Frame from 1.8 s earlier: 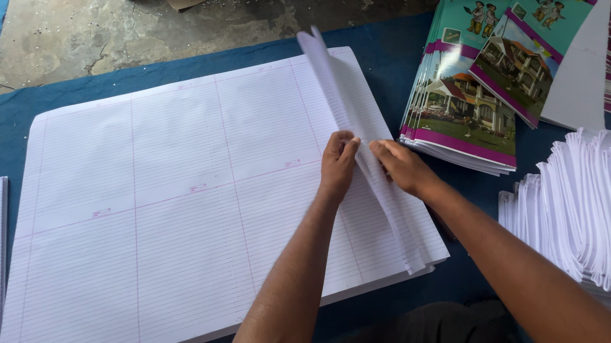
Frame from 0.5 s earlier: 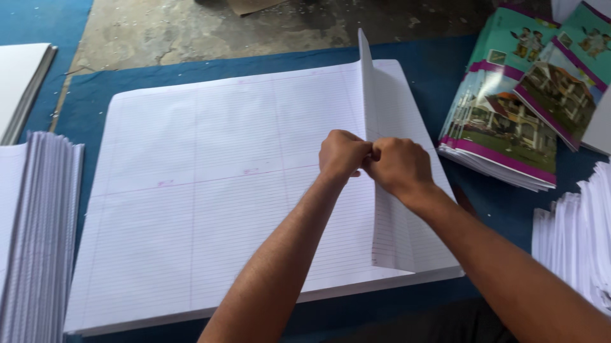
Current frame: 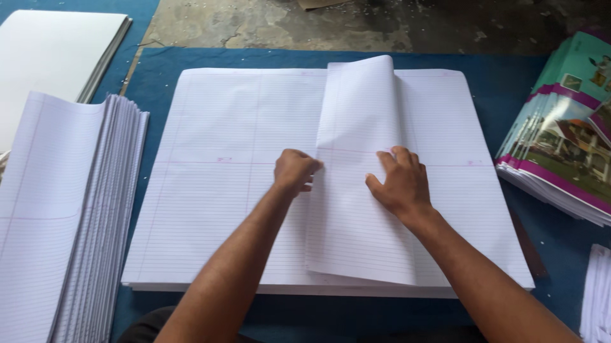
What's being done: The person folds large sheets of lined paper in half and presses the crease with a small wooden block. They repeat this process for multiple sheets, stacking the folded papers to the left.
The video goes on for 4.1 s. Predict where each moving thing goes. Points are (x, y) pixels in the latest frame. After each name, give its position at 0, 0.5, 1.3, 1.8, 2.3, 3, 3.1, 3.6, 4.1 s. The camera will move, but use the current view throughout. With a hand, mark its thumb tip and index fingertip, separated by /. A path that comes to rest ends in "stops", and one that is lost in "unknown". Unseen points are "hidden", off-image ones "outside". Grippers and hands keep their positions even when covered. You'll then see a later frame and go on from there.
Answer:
bunch of large lined paper sheets: (348, 167) (302, 171) (257, 169) (249, 169) (249, 166) (248, 167) (247, 167) (248, 170) (243, 170)
left hand: (321, 163)/(314, 166) (244, 172)/(236, 171) (174, 170)/(168, 170) (169, 171)/(165, 173) (169, 169)/(160, 168) (163, 171)/(160, 163) (168, 166)/(172, 153) (276, 207)/(264, 162) (274, 208)/(266, 159)
right hand: (369, 178)/(383, 154) (333, 187)/(358, 149) (294, 186)/(317, 147) (294, 176)/(316, 145) (309, 163)/(325, 140) (306, 174)/(319, 144) (306, 174)/(317, 144) (299, 175)/(311, 142) (387, 173)/(396, 157)

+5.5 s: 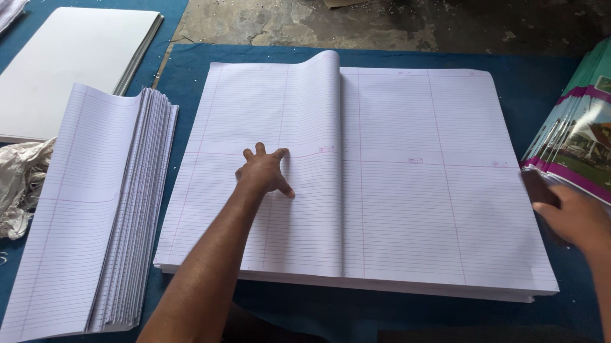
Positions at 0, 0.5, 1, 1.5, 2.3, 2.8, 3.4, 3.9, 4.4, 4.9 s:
small dark wooden block: (544, 207) (371, 184) (348, 204) (349, 177) (351, 97) (352, 75) (352, 103) (343, 146) (343, 203) (349, 247)
right hand: (536, 205)/(548, 202) (372, 185)/(359, 164) (350, 210)/(330, 198) (353, 184)/(336, 168) (352, 100)/(345, 82) (353, 79)/(353, 60) (351, 106)/(347, 88) (347, 151)/(333, 133) (344, 210)/(326, 194) (358, 249)/(334, 244)

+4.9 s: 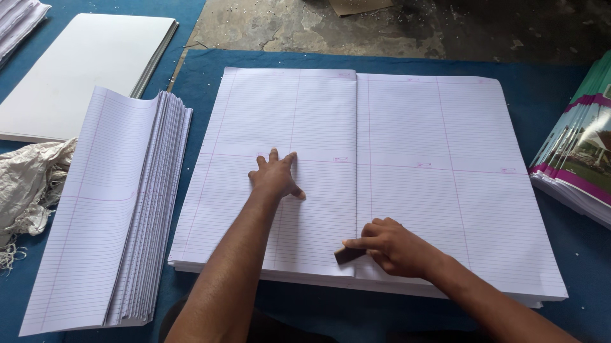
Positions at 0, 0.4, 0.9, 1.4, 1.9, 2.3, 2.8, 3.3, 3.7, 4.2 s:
bunch of large lined paper sheets: (277, 164) (278, 163) (277, 163) (277, 163) (282, 162) (285, 162) (320, 161) (337, 162) (330, 163) (317, 165)
small dark wooden block: (362, 249) (367, 256) (435, 187) (447, 192) stops
left hand: (304, 200)/(294, 153) (305, 200)/(294, 154) (305, 200)/(294, 154) (305, 201)/(294, 156) (309, 200)/(292, 162) (270, 166)/(266, 157) (245, 170)/(236, 171) (263, 170)/(266, 169) (269, 168)/(267, 164) (270, 169)/(268, 163)
right hand: (370, 251)/(347, 246) (375, 257)/(351, 249) (430, 190)/(435, 171) (420, 188)/(429, 173) (354, 170)/(370, 164) (357, 158)/(359, 167) (393, 156)/(396, 165) (399, 140)/(402, 152) (369, 152)/(378, 141) (341, 174)/(354, 145)

